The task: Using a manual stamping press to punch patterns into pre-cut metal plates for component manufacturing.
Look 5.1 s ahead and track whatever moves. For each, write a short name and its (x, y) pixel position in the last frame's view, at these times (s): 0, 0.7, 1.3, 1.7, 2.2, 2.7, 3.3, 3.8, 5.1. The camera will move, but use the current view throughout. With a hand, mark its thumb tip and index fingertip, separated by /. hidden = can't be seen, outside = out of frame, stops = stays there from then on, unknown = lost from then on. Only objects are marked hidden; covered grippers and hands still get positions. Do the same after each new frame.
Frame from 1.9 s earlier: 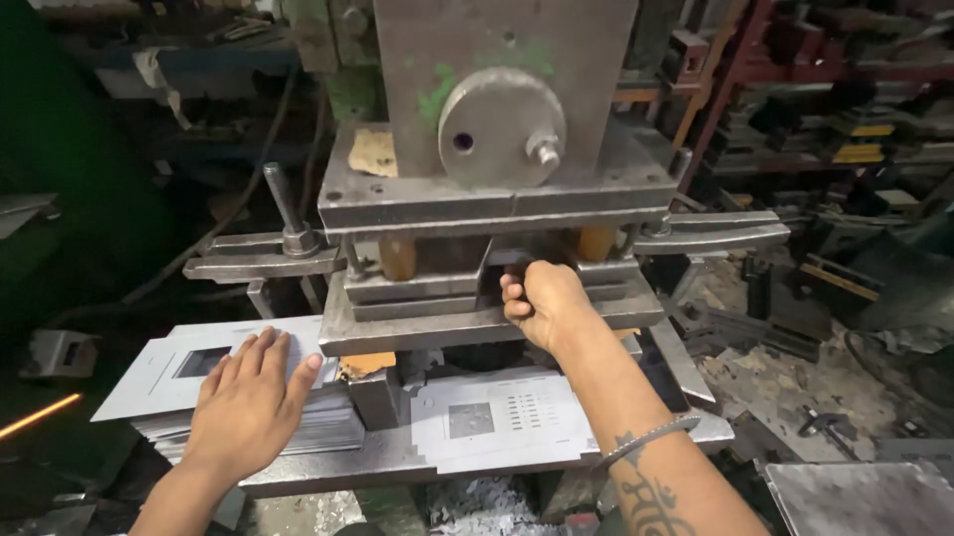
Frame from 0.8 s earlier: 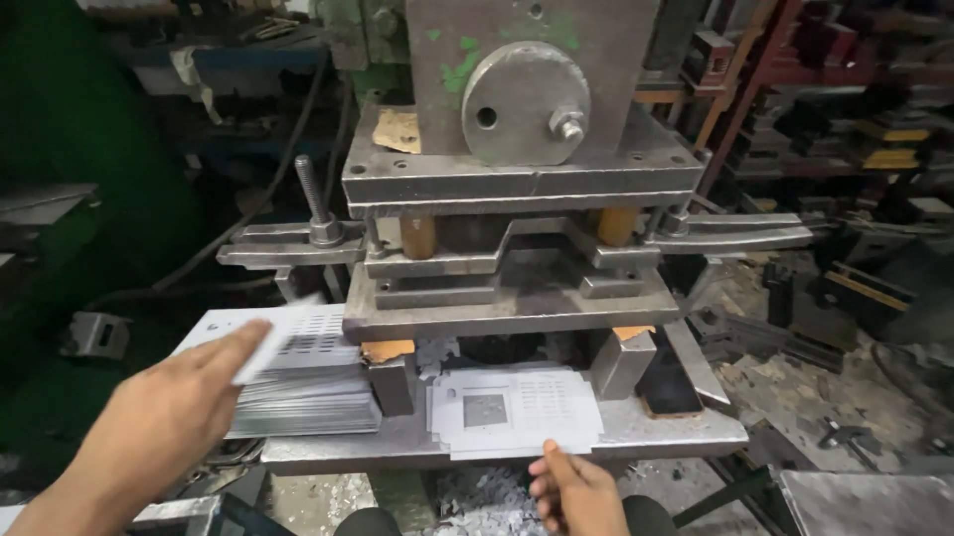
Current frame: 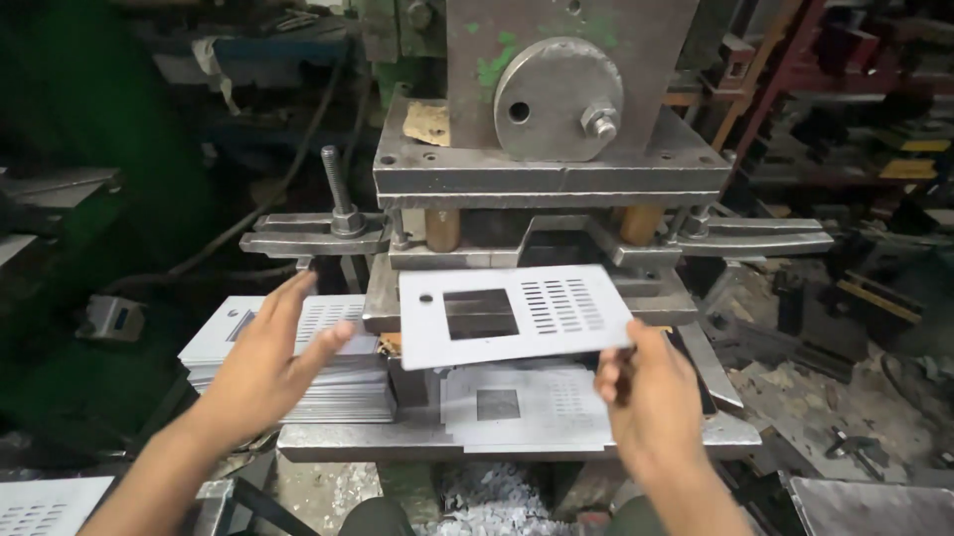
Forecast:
slotted metal plate: (514, 313) (513, 292) (563, 251) (564, 238) (562, 239) (551, 301) (533, 394) (529, 406) (529, 406)
slotted metal plate: (280, 326) (280, 326) (280, 326) (280, 326) (280, 326) (280, 326) (286, 333) (261, 345) (289, 334)
left hand: (352, 342)/(309, 275) (354, 373)/(304, 309) (356, 375)/(305, 306) (355, 375)/(304, 304) (358, 375)/(304, 306) (351, 368)/(306, 309) (283, 376)/(302, 332) (258, 388)/(272, 348) (224, 351)/(220, 332)
right hand: (640, 324)/(621, 336) (556, 289)/(556, 300) (557, 276)/(538, 280) (564, 265)/(547, 263) (553, 272)/(543, 262) (559, 267)/(544, 256) (568, 441)/(555, 447) (547, 479)/(534, 499) (541, 484)/(529, 498)

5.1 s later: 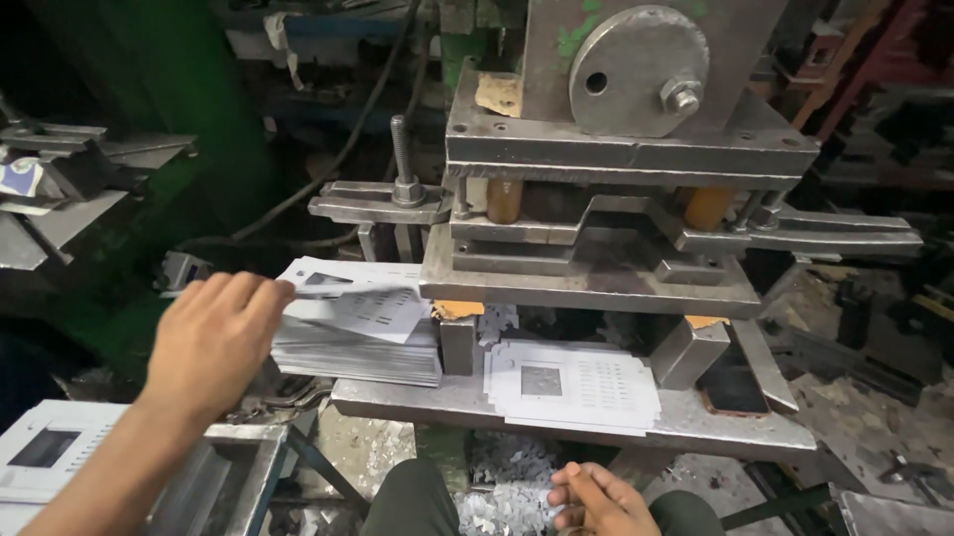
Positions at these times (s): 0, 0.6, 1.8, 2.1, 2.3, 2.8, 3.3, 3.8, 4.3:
slotted metal plate: (343, 298) (467, 341) (598, 230) (599, 229) (602, 230) (601, 228) (587, 298) (572, 373) (565, 389)
slotted metal plate: hidden (268, 319) (268, 319) (268, 319) (268, 319) (268, 319) (268, 319) (268, 319) (294, 271)
left hand: (284, 308)/(281, 291) (443, 411)/(442, 397) (399, 337)/(359, 288) (400, 335)/(359, 289) (401, 336)/(359, 290) (400, 334)/(358, 288) (397, 334)/(353, 289) (365, 362)/(336, 289) (240, 331)/(256, 293)
right hand: (574, 468)/(560, 481) (546, 446)/(527, 424) (589, 260)/(569, 268) (611, 258)/(597, 245) (598, 261)/(587, 252) (601, 261)/(589, 255) (599, 247)/(585, 240) (613, 421)/(599, 432) (560, 436)/(541, 448)

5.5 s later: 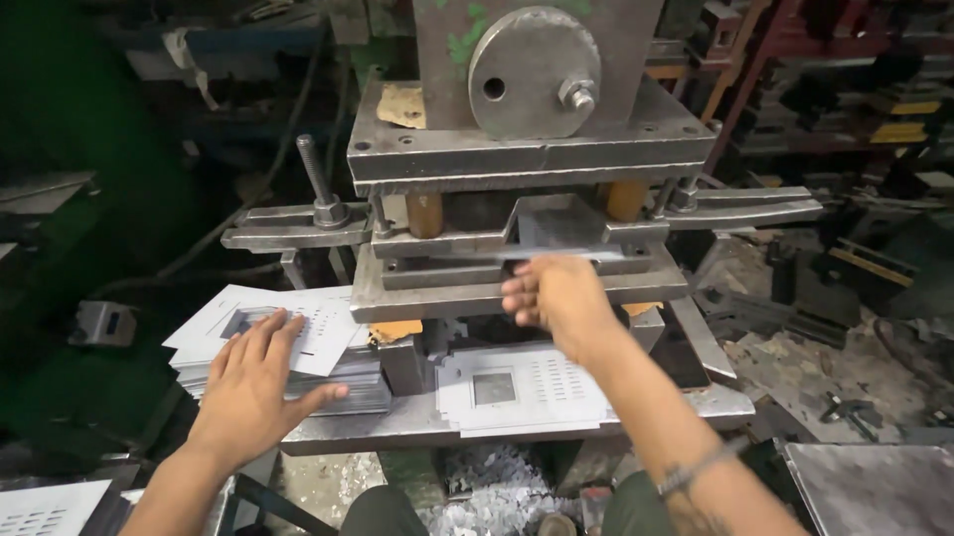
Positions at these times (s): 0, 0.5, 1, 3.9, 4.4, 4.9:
slotted metal plate: (537, 250) (535, 220) (536, 221) (524, 391) stops
slotted metal plate: (265, 328) (265, 328) (265, 328) (546, 218) (542, 219) (538, 225)
right hand: (534, 260)/(516, 268) (546, 248)/(531, 234) (539, 252)/(525, 243) (554, 247)/(538, 231) (537, 251)/(522, 246) (537, 246)/(522, 239)

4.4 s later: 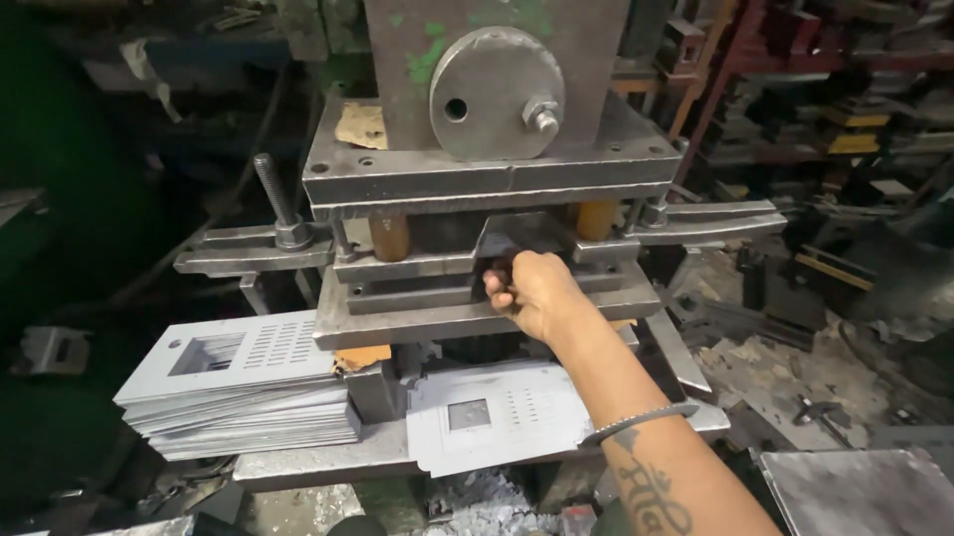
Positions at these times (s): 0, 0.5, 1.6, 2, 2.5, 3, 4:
slotted metal plate: (510, 241) (504, 248) (477, 410) (490, 421) stops
slotted metal plate: (231, 353) (231, 353) (231, 353) (205, 397) (379, 402) (486, 269) (506, 233)
right hand: (509, 270)/(494, 266) (510, 266)/(494, 259) (549, 437)/(539, 446) (522, 487)/(510, 506) (446, 437)/(435, 408) (576, 286)/(555, 300) (516, 263)/(501, 254)

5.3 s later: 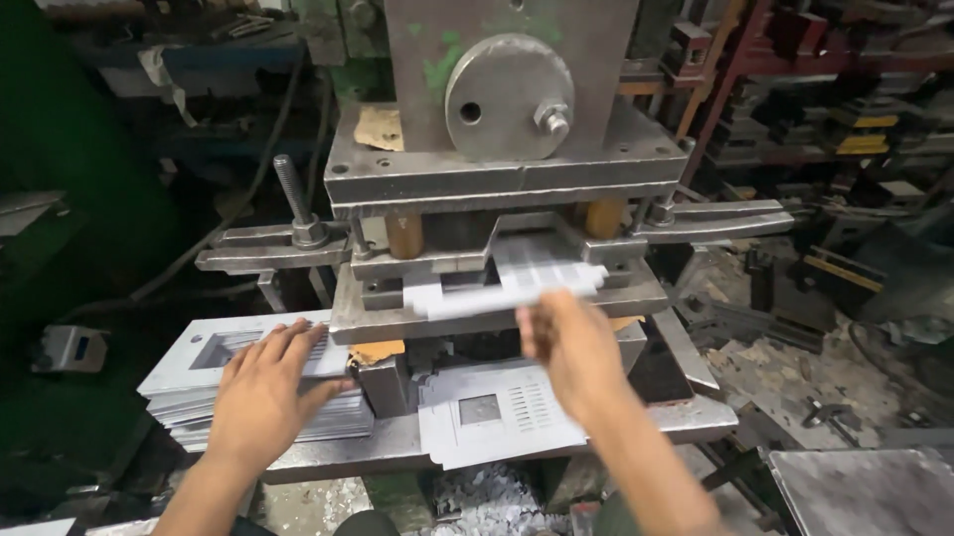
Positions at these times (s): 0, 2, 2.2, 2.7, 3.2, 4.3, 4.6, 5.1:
slotted metal plate: (504, 286) (512, 407) stops
slotted metal plate: (243, 347) (370, 386) (419, 401) (505, 275) (525, 242) (523, 237) (520, 246) (528, 243)
slotted metal plate: hidden (237, 335) (237, 335) (243, 342) (235, 342) (232, 348) (230, 346) (215, 345)
left hand: (349, 384)/(318, 320) (381, 440)/(398, 386) (432, 466)/(467, 404) (299, 377)/(283, 322) (258, 371)/(271, 321) (305, 391)/(283, 348) (304, 391)/(282, 347) (294, 393)/(269, 351)
right hand: (545, 298)/(530, 310) (480, 487)/(474, 453) (511, 419)/(496, 409) (586, 300)/(568, 307) (532, 267)/(513, 274) (520, 267)/(508, 267) (521, 268)/(508, 266) (532, 266)/(523, 272)

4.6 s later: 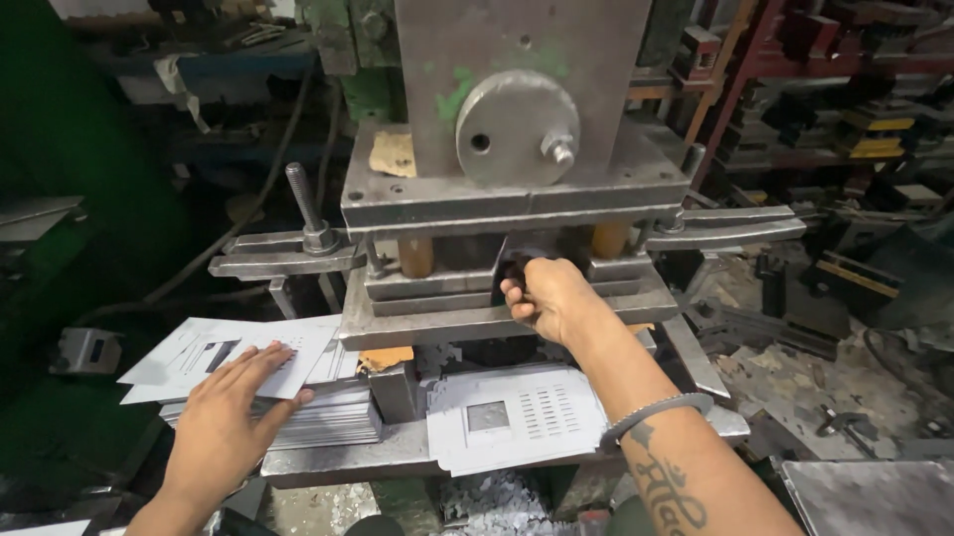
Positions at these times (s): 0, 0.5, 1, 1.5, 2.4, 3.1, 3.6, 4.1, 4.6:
slotted metal plate: (522, 253) (529, 251) (517, 420) (516, 421) (516, 421) (516, 421) (516, 421) (516, 421) hidden
slotted metal plate: (234, 354) (219, 353) (230, 375) (420, 423) (531, 261) (528, 250) (527, 247) (526, 317) (525, 394)
left hand: (307, 399)/(285, 355) (297, 400)/(273, 358) (215, 415)/(240, 360) (439, 471)/(458, 416) (327, 433)/(291, 341) (325, 433)/(292, 341) (330, 433)/(295, 342) (331, 430)/(297, 338) (325, 436)/(290, 352)
right hand: (523, 275)/(510, 274) (534, 274)/(524, 279) (561, 468)/(546, 485) (492, 421)/(479, 419) (518, 281)/(504, 297) (526, 283)/(510, 275) (523, 279)/(511, 276) (535, 273)/(522, 263) (576, 418)/(561, 424)

